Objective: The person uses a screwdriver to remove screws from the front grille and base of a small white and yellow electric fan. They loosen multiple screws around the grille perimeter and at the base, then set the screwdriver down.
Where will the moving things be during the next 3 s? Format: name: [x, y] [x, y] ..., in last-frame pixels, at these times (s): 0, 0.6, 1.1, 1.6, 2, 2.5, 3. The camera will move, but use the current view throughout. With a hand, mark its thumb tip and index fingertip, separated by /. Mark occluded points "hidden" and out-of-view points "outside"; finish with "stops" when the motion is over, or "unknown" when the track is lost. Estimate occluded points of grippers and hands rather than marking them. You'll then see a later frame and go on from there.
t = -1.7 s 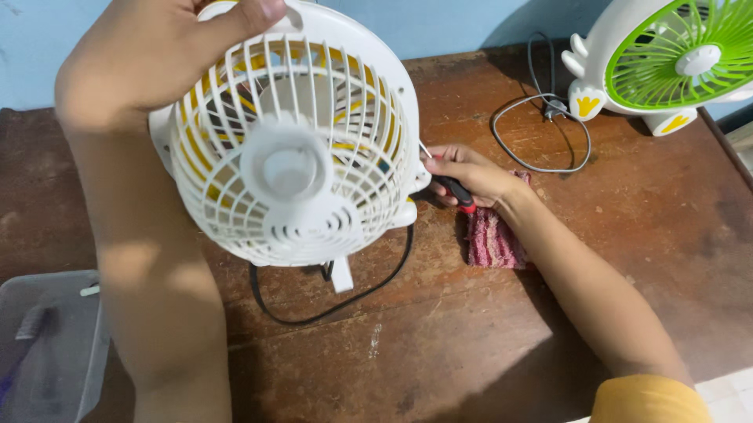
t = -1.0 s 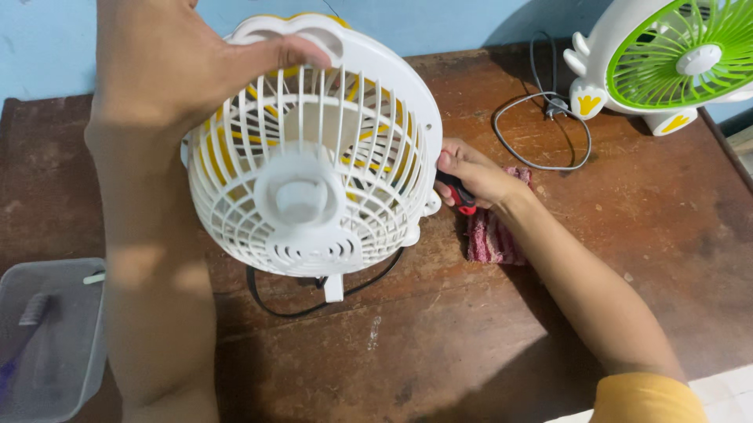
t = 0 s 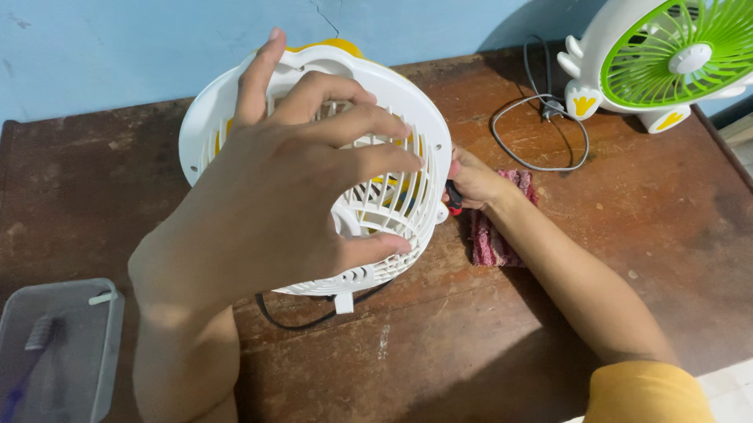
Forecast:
white and yellow electric fan: [318, 170] [298, 158] [285, 141] [282, 145] [277, 150] stops
red and black screwdriver: [452, 183] [456, 151] [459, 178] [450, 178] [439, 171] [437, 173] [438, 162]
left hand: [390, 247]/[410, 178] [394, 193]/[386, 108] [359, 123]/[333, 41] [355, 121]/[332, 46] [363, 128]/[330, 48] [365, 129]/[331, 52] [356, 124]/[325, 58]
right hand: [457, 162]/[421, 162] [442, 164]/[447, 121] [459, 193]/[448, 156] [454, 192]/[440, 160] [451, 190]/[434, 161] [442, 187]/[431, 160] [449, 172]/[440, 156]

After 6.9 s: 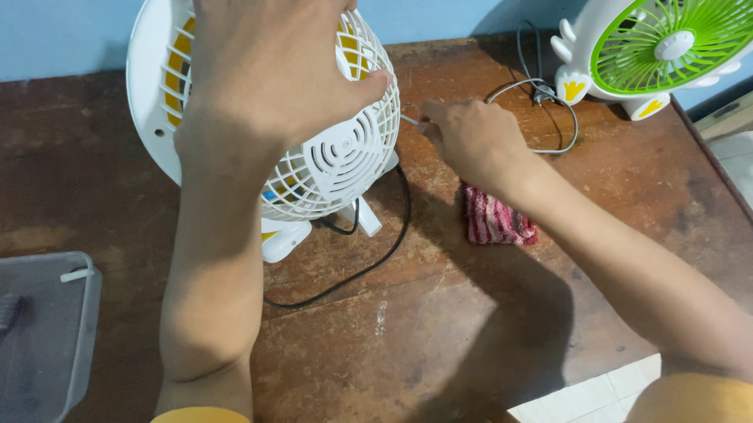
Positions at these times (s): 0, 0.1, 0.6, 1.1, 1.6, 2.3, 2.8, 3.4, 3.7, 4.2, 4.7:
white and yellow electric fan: hidden [273, 117] [274, 119] [279, 116] [295, 113] [302, 119] [323, 84] [320, 85] [320, 85] [320, 85] [318, 91]
red and black screwdriver: [433, 129] [431, 132] [435, 124] [442, 144] [482, 146] [426, 66] [456, 65] [481, 80] [548, 83] [481, 129] [458, 119]
right hand: [421, 130]/[432, 123] [422, 144]/[436, 119] [442, 139]/[440, 124] [438, 156]/[448, 143] [469, 158]/[482, 162] [402, 65]/[402, 83] [427, 55]/[436, 85] [483, 123]/[500, 77] [562, 109]/[608, 83] [476, 131]/[495, 113] [444, 133]/[458, 96]

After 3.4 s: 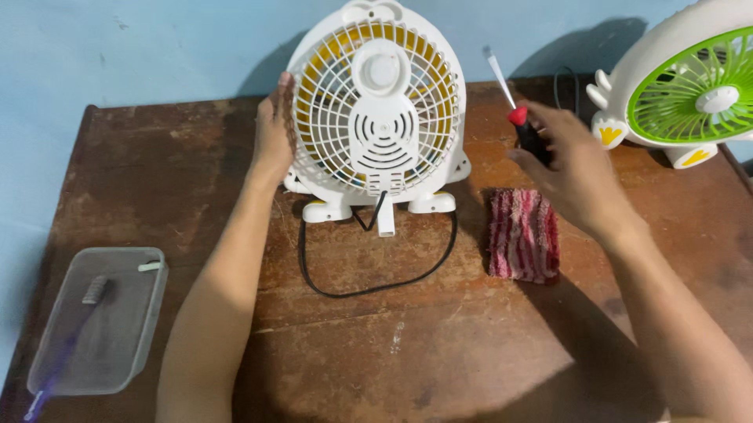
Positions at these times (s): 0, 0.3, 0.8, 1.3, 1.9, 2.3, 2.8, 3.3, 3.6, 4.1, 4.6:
white and yellow electric fan: [376, 115] [377, 115] [377, 115] [374, 121] [372, 122] [372, 119] [375, 119] [373, 117] [374, 116] [392, 108] [387, 102]
red and black screwdriver: [518, 116] [576, 119] [515, 157] [494, 148] [484, 140] [486, 136] [483, 138] [482, 140] [485, 140] [291, 187] [149, 232]
left hand: [283, 79]/[315, 93] [286, 79]/[320, 100] [286, 77]/[320, 94] [289, 80]/[317, 110] [287, 83]/[312, 111] [287, 84]/[312, 117] [288, 84]/[311, 120] [288, 83]/[313, 115] [287, 82]/[315, 102] [301, 80]/[321, 96] [308, 71]/[335, 94]
right hand: [518, 153]/[535, 115] [588, 141]/[632, 121] [511, 159]/[529, 143] [482, 159]/[496, 128] [498, 134]/[491, 113] [496, 130]/[498, 102] [498, 136]/[494, 112] [480, 142]/[502, 123] [485, 141]/[512, 122] [265, 204]/[283, 171] [132, 260]/[107, 250]

